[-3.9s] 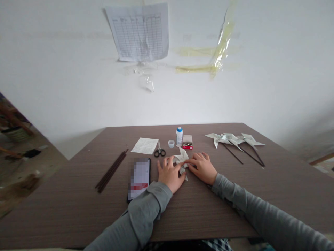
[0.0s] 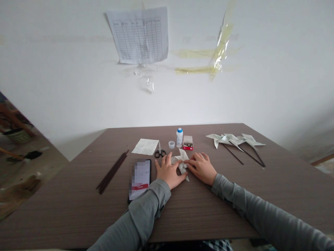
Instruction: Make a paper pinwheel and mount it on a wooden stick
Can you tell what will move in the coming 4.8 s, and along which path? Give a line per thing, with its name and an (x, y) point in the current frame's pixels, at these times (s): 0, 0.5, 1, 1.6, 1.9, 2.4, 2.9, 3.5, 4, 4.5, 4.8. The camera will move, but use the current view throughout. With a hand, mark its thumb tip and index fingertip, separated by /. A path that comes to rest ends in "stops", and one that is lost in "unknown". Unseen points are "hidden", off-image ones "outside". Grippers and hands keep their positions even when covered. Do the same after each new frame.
left hand: (184, 175)/(182, 162) (183, 174)/(183, 164) (183, 175)/(183, 164) (183, 175)/(183, 163) (183, 175)/(183, 161) (180, 171)/(178, 159) (173, 172)/(173, 160) stops
right hand: (187, 164)/(182, 163) (188, 163)/(183, 163) (188, 163)/(184, 163) (188, 163)/(183, 163) (189, 163)/(182, 161) (190, 161)/(184, 159) (198, 151)/(192, 150) (190, 143)/(186, 147) stops

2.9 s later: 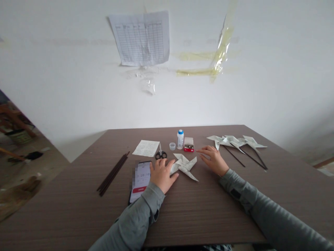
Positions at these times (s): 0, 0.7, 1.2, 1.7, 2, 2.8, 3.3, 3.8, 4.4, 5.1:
right hand: (199, 154)/(194, 152) (191, 145)/(187, 149) stops

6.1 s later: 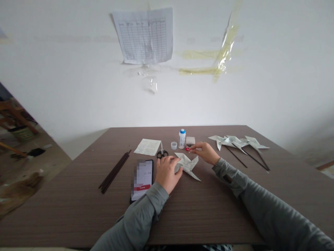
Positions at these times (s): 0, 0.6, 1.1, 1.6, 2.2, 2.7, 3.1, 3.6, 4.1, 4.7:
small metal thumbtack: hidden (187, 164) (187, 165) (187, 165) (179, 163) (180, 163) (182, 163) (181, 163) (184, 163) (185, 164)
left hand: (178, 168)/(181, 161) (182, 167)/(184, 163) (182, 167)/(186, 166) (181, 166)/(184, 166) (175, 163)/(178, 165) (176, 163)/(180, 164) (177, 164)/(180, 165) (177, 165)/(180, 166) (179, 164)/(182, 165) (179, 165)/(183, 165)

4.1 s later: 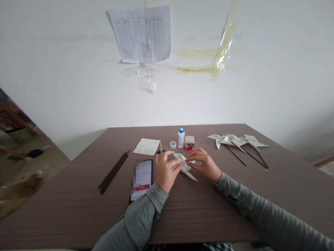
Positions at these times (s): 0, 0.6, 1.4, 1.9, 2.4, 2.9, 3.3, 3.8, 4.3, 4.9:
small metal thumbtack: (183, 163) (184, 164) (185, 164) (191, 162) (190, 166) (189, 166) (189, 165) hidden hidden hidden
right hand: (184, 163)/(183, 162) (184, 165)/(184, 166) (184, 164)/(186, 165) (189, 162)/(192, 164) (187, 166)/(191, 167) (187, 168)/(189, 168) (187, 166)/(189, 167) (187, 167)/(188, 167) (187, 166)/(187, 167) (187, 165)/(190, 162)

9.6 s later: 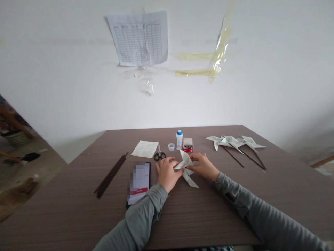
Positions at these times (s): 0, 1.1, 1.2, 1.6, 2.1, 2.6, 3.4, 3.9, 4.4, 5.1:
thin dark wooden stick: hidden hidden hidden hidden hidden hidden (132, 163) (155, 173) (159, 173) (158, 177)
left hand: (181, 170)/(181, 168) (162, 166)/(164, 164) (151, 161)/(153, 161) (124, 156)/(126, 157) (124, 156)/(126, 157) (125, 156)/(128, 157) (143, 151)/(147, 155) (166, 162)/(170, 166) (171, 166)/(174, 168) (161, 174)/(165, 177)
right hand: (187, 167)/(185, 162) (190, 161)/(188, 157) (190, 160)/(188, 157) (191, 160)/(189, 158) (192, 160)/(189, 158) (192, 160)/(189, 159) (193, 160)/(190, 159) (193, 160)/(190, 158) (193, 160)/(190, 158) (189, 165)/(187, 158)

